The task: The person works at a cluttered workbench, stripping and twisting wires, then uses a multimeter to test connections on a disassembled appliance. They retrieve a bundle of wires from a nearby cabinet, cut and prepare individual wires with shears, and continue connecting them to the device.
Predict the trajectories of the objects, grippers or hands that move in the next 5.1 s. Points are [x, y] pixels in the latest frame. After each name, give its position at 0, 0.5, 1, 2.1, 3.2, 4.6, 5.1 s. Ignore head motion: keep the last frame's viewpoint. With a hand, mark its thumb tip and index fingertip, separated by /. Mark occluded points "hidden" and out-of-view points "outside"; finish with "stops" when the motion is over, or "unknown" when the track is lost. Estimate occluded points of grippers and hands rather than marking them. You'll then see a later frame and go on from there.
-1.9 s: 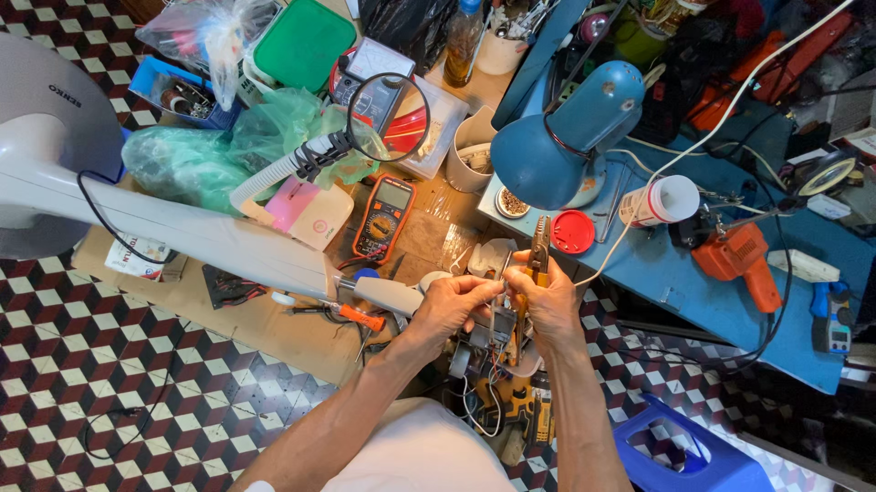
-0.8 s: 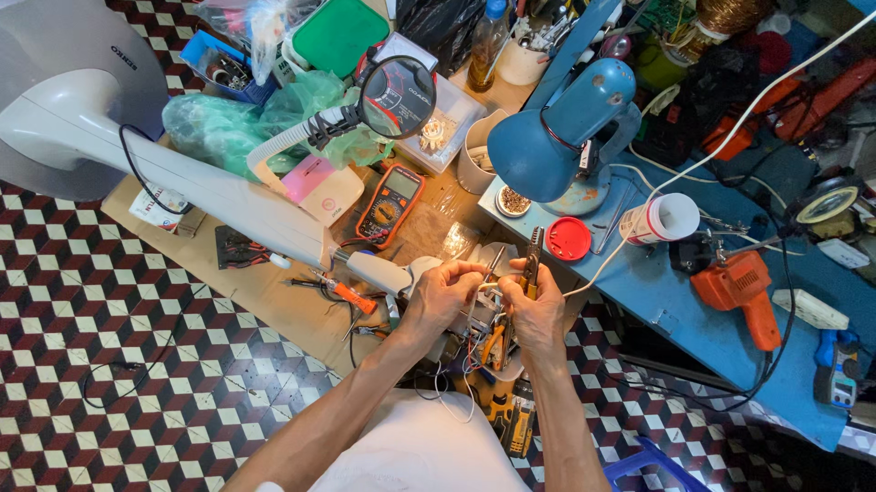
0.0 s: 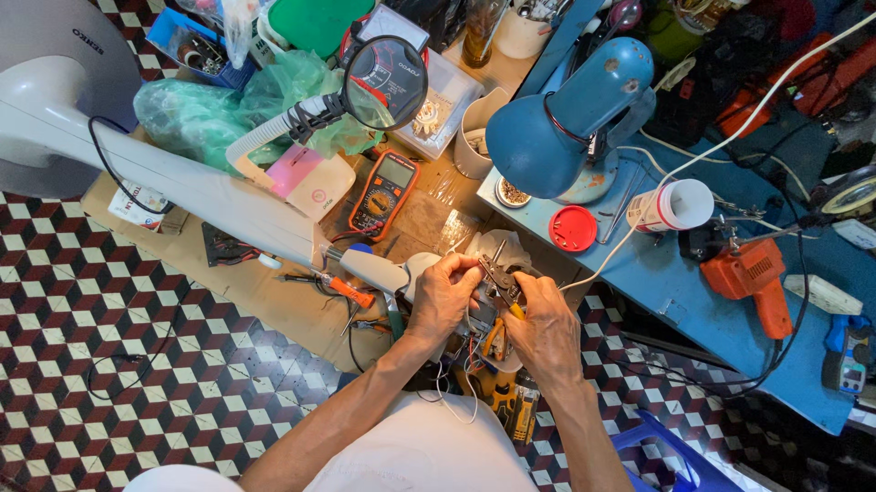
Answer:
yellow-handled wire stripper: [509, 298] [511, 300] [512, 299] [524, 260] [502, 303] stops
pale fan motor wires: [480, 267] [483, 271] [485, 271] [483, 271] [464, 289] stops
left hand: [480, 268]/[482, 268] [482, 273]/[484, 269] [483, 273]/[485, 270] [476, 272]/[470, 254] [471, 270]/[475, 273] stops
right hand: [504, 309]/[514, 275] [504, 311]/[517, 279] [504, 307]/[517, 281] [497, 267]/[500, 259] [484, 312]/[501, 298] stops

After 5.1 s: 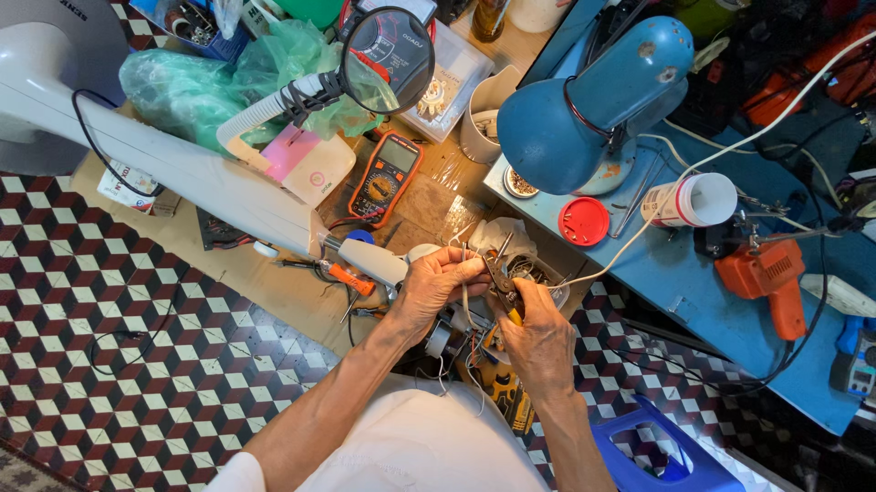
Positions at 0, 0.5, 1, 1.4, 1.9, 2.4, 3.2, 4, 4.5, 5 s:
yellow-handled wire stripper: [506, 294] [509, 294] [552, 270] [529, 258] [536, 249] [521, 289] [524, 292] [523, 293] [550, 270] [517, 276]
pale fan motor wires: [467, 283] [468, 283] [470, 287] [483, 278] [485, 276] [484, 269] [487, 269] [489, 269] [481, 274] [477, 273]
left hand: [474, 262]/[479, 263] [478, 259]/[483, 260] [478, 264]/[481, 264] [493, 273]/[495, 272] [492, 264]/[500, 272] [486, 263]/[493, 264] [491, 267]/[497, 267] [491, 266]/[496, 268] [479, 267]/[494, 263] [471, 261]/[472, 258]
right hand: [491, 302]/[510, 286] [491, 296]/[503, 288] [531, 271]/[537, 273] [501, 260]/[509, 248] [508, 255]/[514, 246] [512, 306]/[526, 277] [512, 307]/[528, 282] [521, 309]/[524, 281] [532, 273]/[543, 269] [500, 288]/[501, 283]

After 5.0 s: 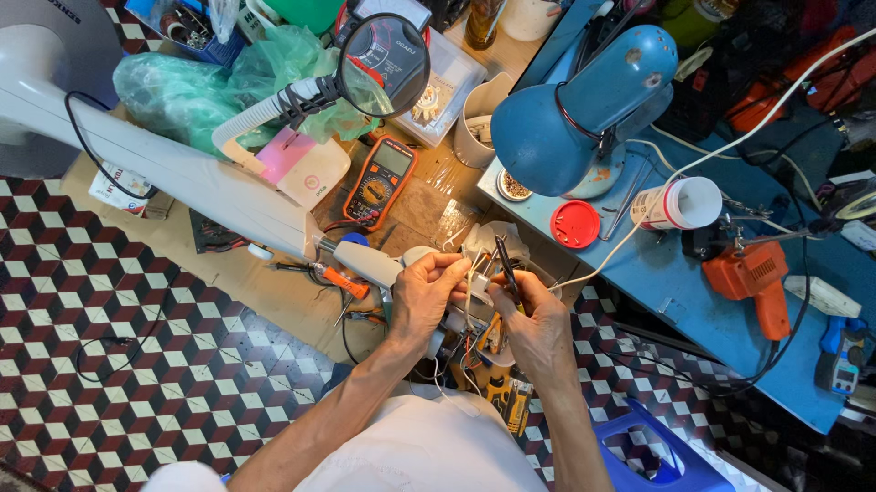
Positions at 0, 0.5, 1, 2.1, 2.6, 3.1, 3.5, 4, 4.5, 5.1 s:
yellow-handled wire stripper: [511, 279] [503, 267] [521, 284] [521, 296] [521, 301] [514, 299] stops
pale fan motor wires: [471, 276] [476, 275] [489, 273] [487, 272] stops
left hand: [465, 264]/[466, 261] [464, 266]/[465, 264] [483, 273]/[488, 264] [486, 274]/[487, 263] [484, 273]/[484, 263] [488, 274]/[491, 265] [485, 271]/[489, 262] [484, 270]/[487, 267] stops
right hand: [493, 290]/[494, 286] [485, 273]/[483, 271] [504, 291]/[518, 278] [503, 303]/[521, 291] [504, 310]/[523, 296] [495, 308]/[523, 285] [492, 307]/[518, 288] [491, 308]/[516, 289] [491, 307]/[516, 294] [497, 303]/[513, 298]

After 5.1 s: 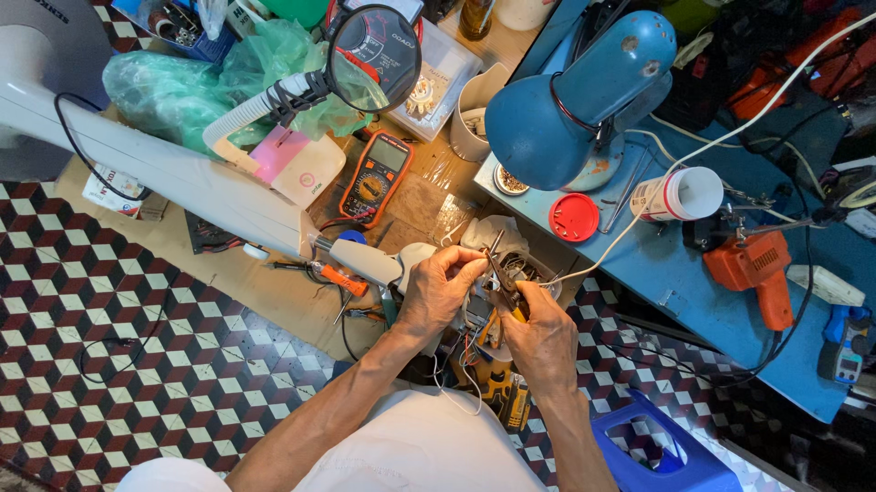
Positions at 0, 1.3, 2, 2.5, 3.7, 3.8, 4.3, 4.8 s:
yellow-handled wire stripper: [509, 292] [531, 252] [533, 258] [526, 258] [506, 293] stops
right hand: [496, 298]/[513, 293] [496, 264]/[506, 250] [503, 266]/[517, 247] [500, 265]/[515, 246] [493, 306]/[517, 277] [493, 308]/[518, 277] [494, 311]/[516, 279] [496, 309]/[516, 284]

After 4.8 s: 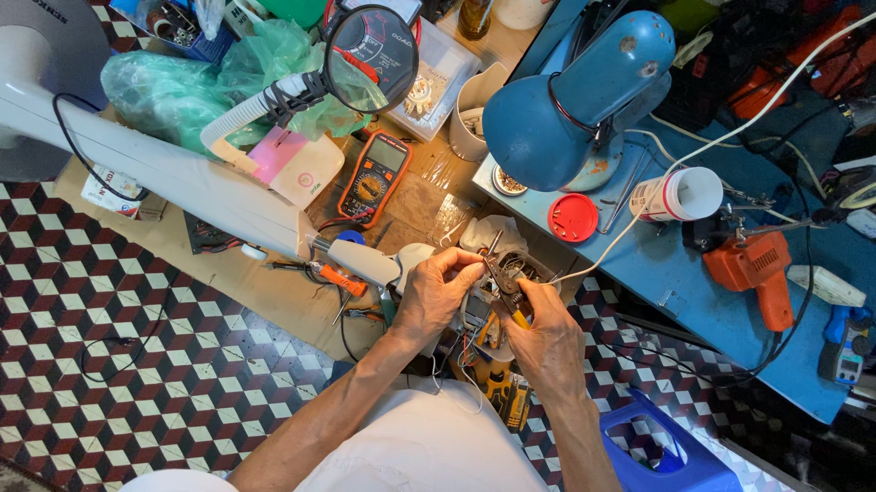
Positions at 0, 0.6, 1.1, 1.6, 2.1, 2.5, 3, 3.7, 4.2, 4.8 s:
yellow-handled wire stripper: [509, 295] [507, 294] [506, 297] [505, 297] [575, 309] [533, 344] [513, 329] [513, 329] [513, 329] hidden
pale fan motor wires: [483, 265] [482, 264] [480, 265] [479, 266] [483, 273] [457, 285] [456, 295] [456, 295] [456, 295] hidden
left hand: [480, 268]/[481, 265] [478, 268]/[481, 266] [477, 270]/[479, 261] [478, 270]/[479, 263] [471, 273]/[471, 271] [451, 270]/[457, 268] [432, 244]/[436, 226] [291, 363]/[301, 349] [186, 194]/[195, 188] [230, 216]/[247, 219]
right hand: [495, 309]/[515, 284] [495, 310]/[515, 285] [491, 308]/[514, 284] [491, 308]/[511, 286] [555, 288]/[559, 289] [515, 341]/[531, 350] [549, 361]/[556, 352] [378, 379]/[392, 344] [369, 385]/[386, 371] [341, 380]/[358, 367]

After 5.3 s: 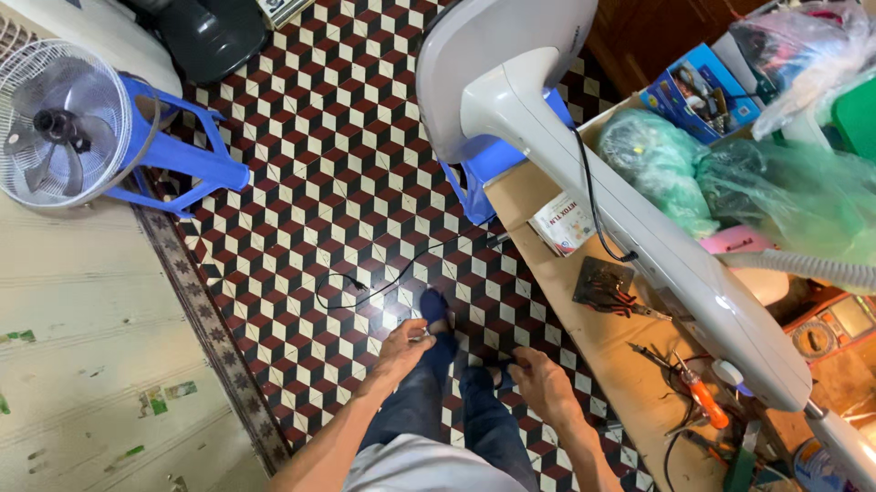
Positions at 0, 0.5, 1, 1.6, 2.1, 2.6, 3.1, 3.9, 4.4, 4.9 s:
black power cord with plug: [356, 286] [356, 286] [356, 286] [361, 299] [393, 302] [380, 316] [449, 66] [783, 243] [753, 319] [612, 268]
left hand: [433, 338]/[424, 322] [418, 301]/[427, 305] [399, 317]/[404, 319] [375, 303]/[369, 312] [413, 326]/[408, 317] [386, 301]/[398, 317] [448, 62]/[457, 68] [843, 214]/[817, 235] [780, 297]/[763, 309] [630, 271]/[624, 274]
right hand: [512, 364]/[519, 348] [477, 315]/[492, 293] [433, 323]/[437, 310] [421, 360]/[422, 353] [443, 334]/[432, 313] [389, 372]/[389, 363] [542, 389]/[549, 390] [627, 406]/[632, 397] [649, 457]/[643, 453] [638, 433]/[639, 423]

